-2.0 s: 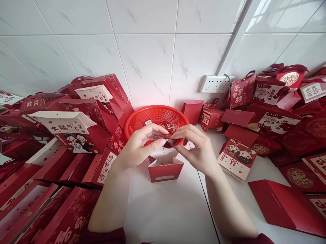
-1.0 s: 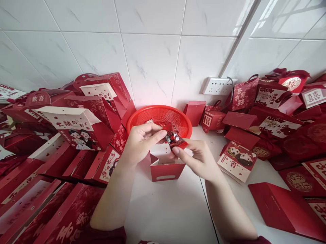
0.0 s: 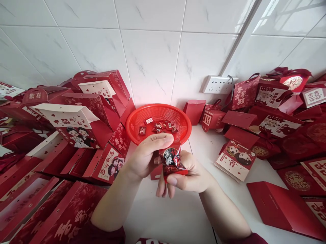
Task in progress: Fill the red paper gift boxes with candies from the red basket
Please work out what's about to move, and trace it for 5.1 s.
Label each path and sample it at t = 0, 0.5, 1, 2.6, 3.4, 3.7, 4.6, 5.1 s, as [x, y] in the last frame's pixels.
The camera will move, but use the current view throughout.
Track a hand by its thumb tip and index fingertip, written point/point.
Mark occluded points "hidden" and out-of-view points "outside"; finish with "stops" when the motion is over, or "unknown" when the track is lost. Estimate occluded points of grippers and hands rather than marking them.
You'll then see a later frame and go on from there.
red gift box with oval window: [156, 173] [156, 173] [164, 164] [157, 167] [161, 168] [161, 168] [161, 168] [154, 169]
red and black wrapped candy: [172, 161] [175, 141] hidden hidden hidden hidden hidden hidden
red candy with round white label: hidden hidden hidden hidden [172, 140] [170, 144] [169, 136] [162, 190]
left hand: [175, 137]/[159, 151] [162, 144]/[157, 153] [151, 129]/[151, 135] unknown
right hand: [166, 182]/[175, 202] [183, 144]/[184, 153] [172, 158]/[168, 162] [164, 164]/[163, 166] [177, 143]/[181, 151] [178, 145]/[176, 152] [180, 137]/[181, 148] [171, 178]/[161, 186]

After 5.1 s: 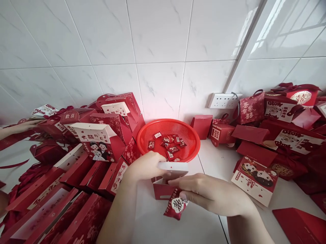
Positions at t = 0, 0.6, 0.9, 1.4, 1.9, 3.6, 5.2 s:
red gift box with oval window: [167, 183] [175, 192] [175, 192] [176, 191] [178, 187] [178, 187] [183, 181]
red candy with round white label: [176, 205] outside outside outside [190, 237] [186, 180] hidden
left hand: [170, 174]/[162, 174] [165, 184]/[169, 173] [167, 184]/[173, 174] [175, 181]/[178, 178] [180, 173]/[186, 173] [173, 174]/[163, 184] unknown
right hand: [184, 193]/[175, 201] outside outside outside [198, 229]/outside [197, 178]/[190, 181] [200, 180]/[210, 195]

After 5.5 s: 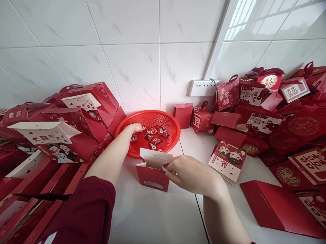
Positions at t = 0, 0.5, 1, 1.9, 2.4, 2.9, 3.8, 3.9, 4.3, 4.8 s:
red gift box with oval window: [154, 172] [151, 173] [146, 179] [146, 179] [146, 179] [146, 179] [146, 179] [146, 179] [146, 180] [155, 191]
red candy with rectangular white label: [143, 128] [145, 128] [144, 136] [148, 150] [149, 153] [148, 156] [146, 156] [146, 159] [148, 171] [152, 175]
left hand: [146, 131]/[144, 130] [147, 123]/[145, 124] [148, 142]/[148, 135] [143, 146]/[142, 159] [140, 155]/[139, 168] [139, 159]/[140, 170] [137, 157]/[136, 169] [136, 164]/[135, 174] [144, 165]/[148, 166] [152, 198]/[154, 181]
right hand: [170, 170]/[179, 183] [165, 168]/[178, 179] [159, 151]/[159, 156] [163, 143]/[166, 154] [164, 143]/[169, 154] [165, 146]/[169, 157] [162, 147]/[166, 158] [162, 148]/[166, 158] [159, 163]/[161, 169] [164, 167]/[162, 168]

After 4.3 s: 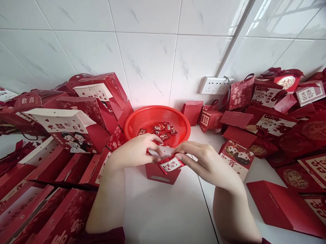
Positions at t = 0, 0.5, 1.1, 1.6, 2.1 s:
red gift box with oval window: [163, 172] [172, 183] [168, 176] [165, 170] [165, 177]
red candy with rectangular white label: [171, 163] [180, 167] [177, 177] hidden hidden
left hand: [159, 158]/[162, 159] [168, 190]/[169, 174] unknown
right hand: [180, 156]/[180, 162] [188, 160]/[186, 161] [174, 170]/[171, 169] [177, 160]/[170, 149] [178, 170]/[170, 159]

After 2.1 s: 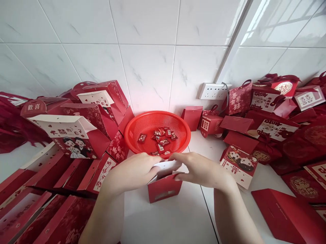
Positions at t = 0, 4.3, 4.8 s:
red gift box with oval window: [165, 183] [166, 175] [166, 176]
right hand: [178, 176]/[169, 164] [173, 165]/[173, 170] [172, 167]/[171, 169]

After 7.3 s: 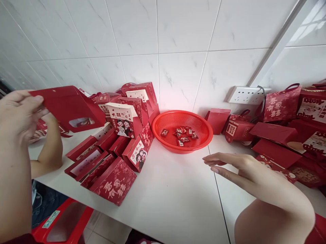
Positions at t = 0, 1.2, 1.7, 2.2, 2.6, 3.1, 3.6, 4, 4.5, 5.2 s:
red gift box with oval window: hidden [100, 113] [127, 121] stops
red and cream panda gift box: [276, 169] [276, 169] [276, 169] [276, 169] [276, 169] [276, 169] [239, 162] [238, 165] [237, 156] [250, 172]
right hand: [213, 168]/[204, 163] [204, 160]/[198, 157] [203, 160]/[198, 157] [209, 153]/[205, 151] [250, 148]/[248, 148] [266, 161]/[268, 163] [229, 155]/[235, 159] [228, 154]/[232, 164] [222, 148]/[225, 160] [256, 148]/[252, 150]

